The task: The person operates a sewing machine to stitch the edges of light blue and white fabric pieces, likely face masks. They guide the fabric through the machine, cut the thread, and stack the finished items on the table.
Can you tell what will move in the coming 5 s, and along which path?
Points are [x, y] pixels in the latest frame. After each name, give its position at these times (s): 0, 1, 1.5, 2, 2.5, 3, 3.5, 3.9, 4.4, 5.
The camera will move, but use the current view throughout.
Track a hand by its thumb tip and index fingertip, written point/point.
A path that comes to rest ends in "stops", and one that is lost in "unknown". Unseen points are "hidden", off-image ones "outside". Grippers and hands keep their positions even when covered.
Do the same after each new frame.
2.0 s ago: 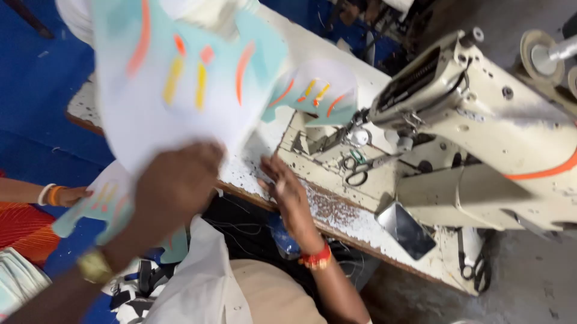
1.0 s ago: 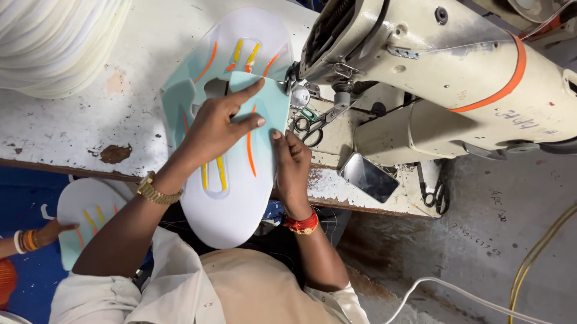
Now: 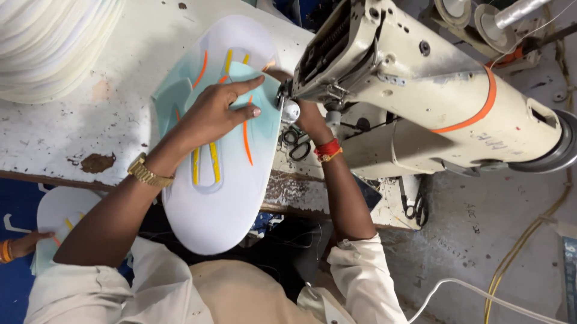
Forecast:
light blue and white fabric piece: [209, 159] [208, 139] [217, 79] [189, 78] [196, 117] [216, 100] [225, 58] [235, 49] [257, 61] [221, 72]
left hand: [260, 114]/[262, 78] [238, 113]/[256, 85] unknown
right hand: [279, 110]/[282, 89] [249, 200]/[242, 207] [261, 141]/[253, 150] [258, 128]/[254, 140] [266, 124]/[257, 128] [270, 133]/[263, 143] [376, 165]/[393, 153] [422, 186]/[443, 175] [396, 179]/[420, 168] [259, 213]/[257, 195]

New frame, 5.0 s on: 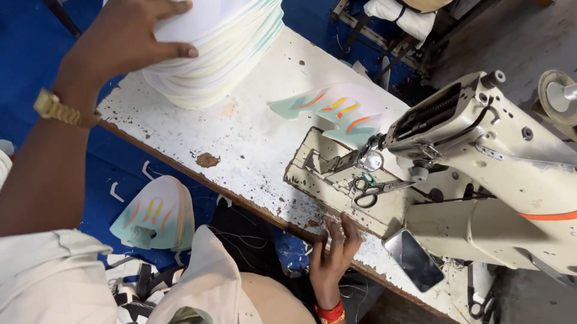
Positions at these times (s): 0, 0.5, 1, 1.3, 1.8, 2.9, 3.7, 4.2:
light blue and white fabric piece: [338, 108] [338, 108] [338, 108] [338, 108] [338, 108] [338, 108] [354, 95] [412, 77]
light blue and white fabric piece: [206, 14] [211, 9] [245, 90] [265, 137] [288, 210] [301, 171] [299, 166] [304, 165]
left hand: [192, 53]/[179, 9] [199, 50]/outside unknown
right hand: [324, 236]/[330, 219] [300, 238]/[301, 222] [300, 235]/[299, 218] [315, 179]/[301, 164] [334, 207]/[322, 208] [368, 176]/[354, 173] [368, 149]/[369, 141] [385, 154]/[379, 156]

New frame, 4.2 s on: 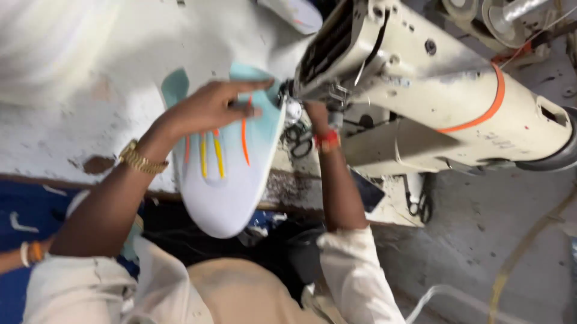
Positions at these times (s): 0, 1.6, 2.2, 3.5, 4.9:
light blue and white fabric piece: [213, 153] [197, 70] [210, 125] [241, 56] [245, 66]
left hand: [263, 132]/[273, 93] [174, 43]/[173, 31] [196, 148]/[182, 112] [256, 85]/[241, 32] unknown
right hand: [309, 102]/[304, 106] [260, 128]/[254, 130] [275, 133]/[270, 130] [436, 187]/[464, 172] [237, 206]/[231, 189]

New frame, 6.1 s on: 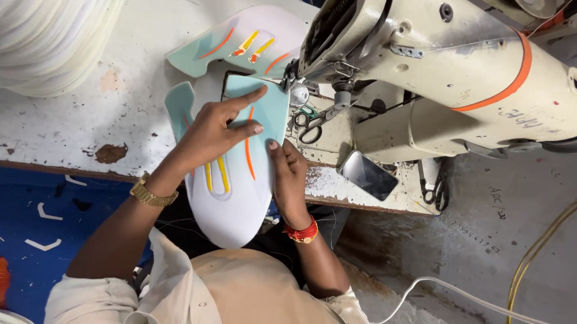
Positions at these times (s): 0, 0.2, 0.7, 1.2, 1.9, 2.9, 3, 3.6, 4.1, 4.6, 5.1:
light blue and white fabric piece: [252, 45] [252, 45] [252, 45] [247, 37] [273, 30] [271, 33] [271, 33] [271, 33] [266, 27] [285, 8] [285, 8]
light blue and white fabric piece: [219, 169] [213, 166] [208, 148] [209, 148] [228, 131] [229, 133] [224, 135] [224, 143] [227, 142] [230, 147] [210, 121]
dark sewing machine handwheel: [561, 146] [561, 146] [561, 146] [561, 146] [561, 146] outside outside outside stops
left hand: [262, 128]/[265, 84] [258, 119]/[261, 78] [259, 101]/[266, 65] [258, 100]/[263, 66] [269, 87]/[270, 53] [269, 90]/[274, 61] [270, 94]/[277, 64] [272, 104]/[280, 72] [272, 95]/[278, 69] [262, 111]/[272, 71] [245, 94]/[261, 63]
right hand: [274, 142]/[263, 150] [272, 135]/[263, 147] [291, 123]/[276, 134] [294, 87]/[294, 74] [298, 85]/[300, 72] outside outside [570, 152]/[574, 136] [296, 90]/[295, 73] [324, 82]/[317, 88] [255, 176]/[249, 182]

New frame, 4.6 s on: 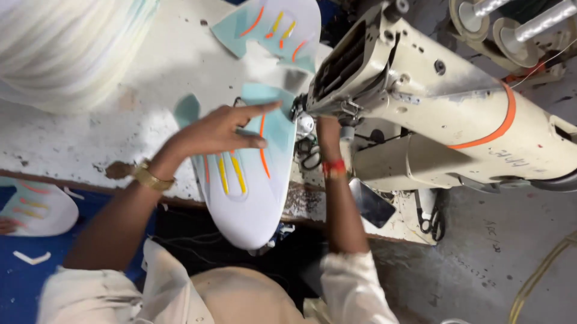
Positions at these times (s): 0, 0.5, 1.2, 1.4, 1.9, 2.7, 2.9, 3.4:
light blue and white fabric piece: [232, 171] [215, 144] [233, 84] [235, 68] [204, 81] [227, 114] [230, 101] [238, 52]
left hand: [266, 138]/[279, 100] [251, 121]/[269, 93] [263, 54]/[265, 42] [254, 38]/[246, 38] unknown
right hand: [326, 109]/[319, 114] [254, 201]/[247, 206] [270, 150]/[266, 165] [271, 136]/[264, 151] [273, 127]/[268, 138] [276, 141]/[266, 145] [274, 150]/[264, 154] [280, 149]/[270, 151]

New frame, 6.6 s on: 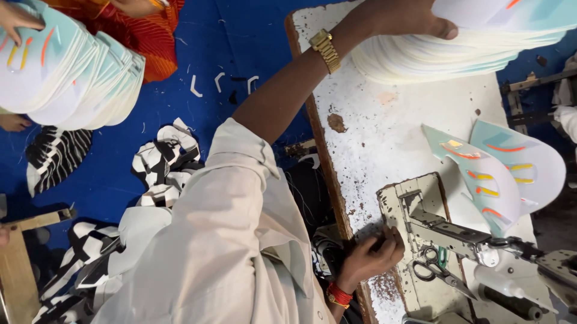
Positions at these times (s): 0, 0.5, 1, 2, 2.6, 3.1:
left hand: [455, 34]/outside [456, 32]/[444, 3] [453, 34]/outside [379, 165]/[394, 149] [374, 160]/[384, 151] [370, 161]/[373, 153]
right hand: [378, 234]/[386, 231] [380, 235]/[387, 230] [382, 236]/[389, 231] [386, 239]/[388, 237] [388, 235]/[390, 229] [392, 231]/[394, 226]

